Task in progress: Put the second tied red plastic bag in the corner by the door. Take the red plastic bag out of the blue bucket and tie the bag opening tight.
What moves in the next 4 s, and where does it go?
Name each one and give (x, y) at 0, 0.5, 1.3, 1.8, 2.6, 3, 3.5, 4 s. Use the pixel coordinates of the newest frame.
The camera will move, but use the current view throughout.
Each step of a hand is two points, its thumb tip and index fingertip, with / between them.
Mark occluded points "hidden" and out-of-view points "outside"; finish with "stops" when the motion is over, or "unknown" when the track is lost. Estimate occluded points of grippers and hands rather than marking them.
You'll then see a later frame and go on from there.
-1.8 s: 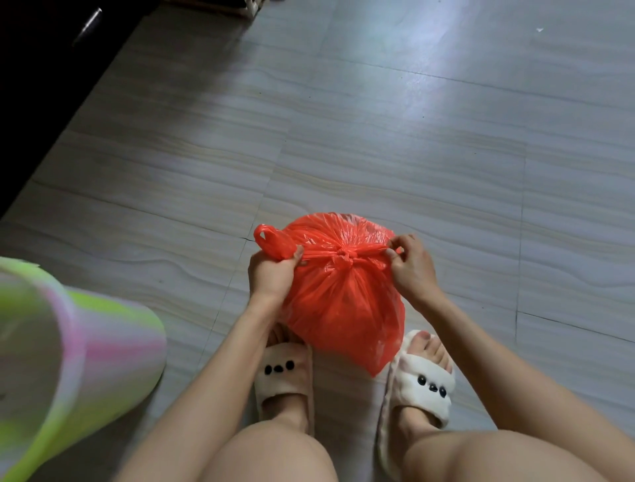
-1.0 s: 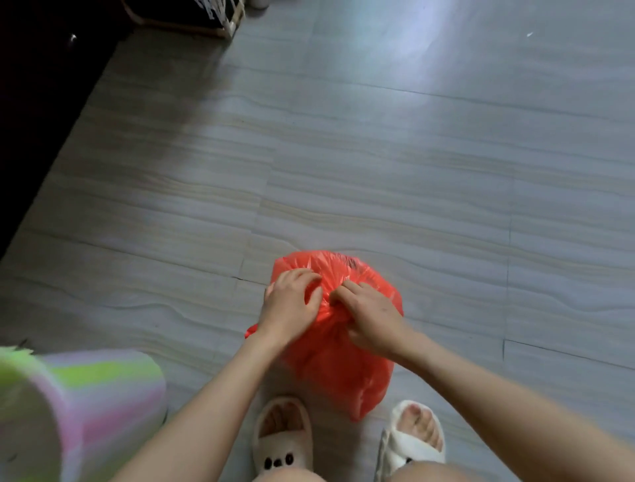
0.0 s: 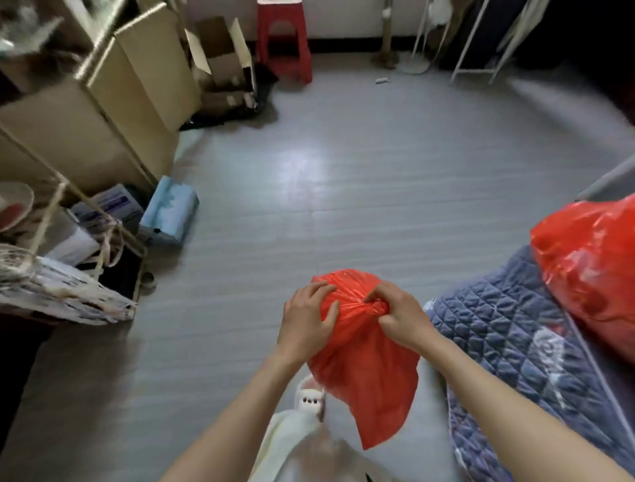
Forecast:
red plastic bag: (365, 353) (478, 128) (609, 14) outside outside outside stops
left hand: (335, 299)/(335, 280) (471, 83)/(472, 82) outside outside outside outside outside outside
right hand: (386, 318)/(365, 303) (496, 95)/(486, 86) outside outside outside outside outside outside

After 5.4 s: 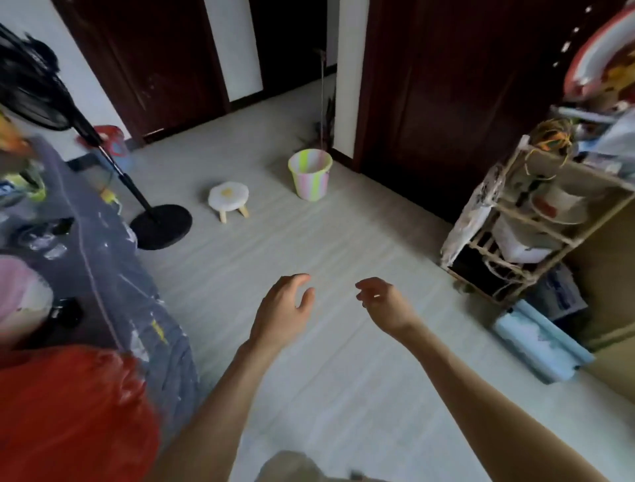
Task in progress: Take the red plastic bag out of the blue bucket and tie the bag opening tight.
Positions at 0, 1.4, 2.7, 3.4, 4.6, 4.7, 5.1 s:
left hand: (308, 288)/(307, 276) (185, 46)/(182, 47) (45, 50)/(46, 51) (91, 113)/(94, 113) (101, 126)/(101, 127) (102, 125)/(100, 125) (101, 138)/(101, 133)
right hand: (365, 291)/(354, 285) (204, 47)/(201, 51) (75, 59)/(74, 63) (100, 119)/(110, 121) (133, 132)/(138, 131) (132, 132)/(136, 132) (126, 137)/(130, 138)

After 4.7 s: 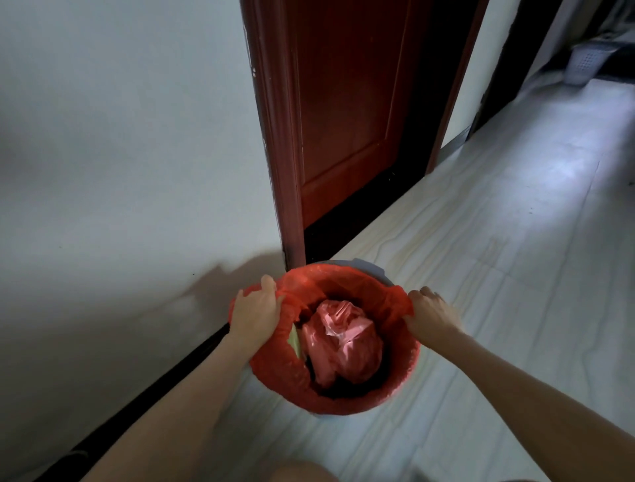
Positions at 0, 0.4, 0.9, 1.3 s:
red plastic bag: (334, 338) (318, 358) (291, 362) (298, 349)
left hand: (281, 288)/(270, 288) (303, 376)/(271, 322) (256, 373)/(224, 345) (257, 325)/(256, 320)
right hand: (407, 311)/(411, 302) (395, 342)/(396, 336) (375, 327)/(376, 324) (345, 316)/(347, 310)

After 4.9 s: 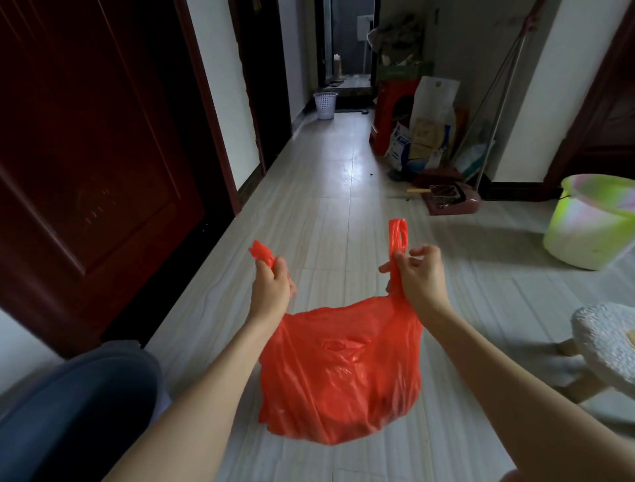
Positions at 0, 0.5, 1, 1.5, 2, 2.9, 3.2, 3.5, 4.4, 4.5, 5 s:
red plastic bag: (340, 368) (335, 385) (335, 336) (332, 351) (328, 329) (332, 326) (328, 339) (327, 343) stops
left hand: (284, 258)/(286, 268) (296, 290)/(303, 271) (297, 275)/(298, 280) (308, 334)/(303, 318) (287, 282)/(298, 283) (299, 270)/(308, 274) (305, 279)/(309, 284) (306, 288)/(312, 288) (306, 279)/(312, 290) (310, 283)/(314, 294) (304, 285)/(319, 293)
right hand: (398, 252)/(405, 249) (388, 306)/(382, 277) (362, 273)/(363, 269) (358, 356)/(351, 297) (370, 284)/(369, 283) (342, 274)/(338, 276) (343, 284)/(337, 280) (334, 289)/(335, 290) (316, 290)/(306, 297) (320, 284)/(307, 291) (328, 305)/(316, 310)

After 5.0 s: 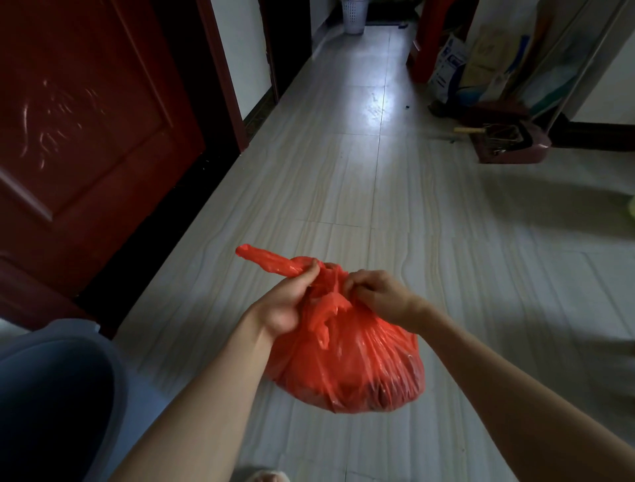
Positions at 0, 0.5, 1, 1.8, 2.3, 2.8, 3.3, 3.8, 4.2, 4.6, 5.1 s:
red plastic bag: (347, 350) (354, 346) (350, 358) (350, 322) (348, 348) (345, 353) (345, 359) (342, 365) (321, 355) (373, 391) (344, 337)
left hand: (324, 260)/(345, 274) (331, 296)/(333, 285) (335, 283)/(333, 271) (278, 280)/(294, 298) (265, 322)/(277, 324) (316, 304)/(322, 323) (323, 301)/(325, 305) (349, 315)/(316, 294) (336, 318)/(322, 324) (319, 308)/(328, 324) (302, 288)/(321, 293)
right hand: (359, 292)/(341, 301) (366, 279)/(351, 271) (348, 284)/(334, 291) (396, 295)/(389, 293) (418, 307)/(406, 295) (385, 285)/(358, 304) (363, 295)/(358, 297) (361, 305)/(363, 307) (372, 315)/(353, 283) (362, 305)/(353, 301) (340, 310)/(345, 314)

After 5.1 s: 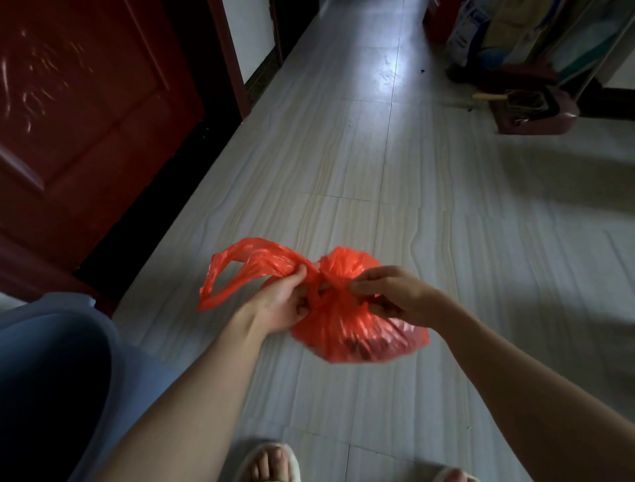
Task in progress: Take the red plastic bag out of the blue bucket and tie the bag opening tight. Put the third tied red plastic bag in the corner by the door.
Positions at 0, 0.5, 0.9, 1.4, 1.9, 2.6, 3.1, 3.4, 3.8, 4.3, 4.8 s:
red plastic bag: (352, 316) (330, 295) (344, 300) (341, 356) (350, 300) (372, 324) (382, 252) outside hidden hidden hidden
left hand: (308, 264)/(328, 270) (325, 285)/(306, 285) (341, 297)/(344, 303) (347, 275)/(343, 261) (361, 279)/(360, 277) (328, 312)/(328, 310) (319, 270)/(338, 248) outside unknown
right hand: (349, 288)/(354, 292) (378, 309)/(356, 311) (377, 284)/(351, 270) (357, 282)/(346, 282) (365, 286)/(348, 257) (371, 290)/(375, 289) (424, 247)/(431, 253) outside unknown

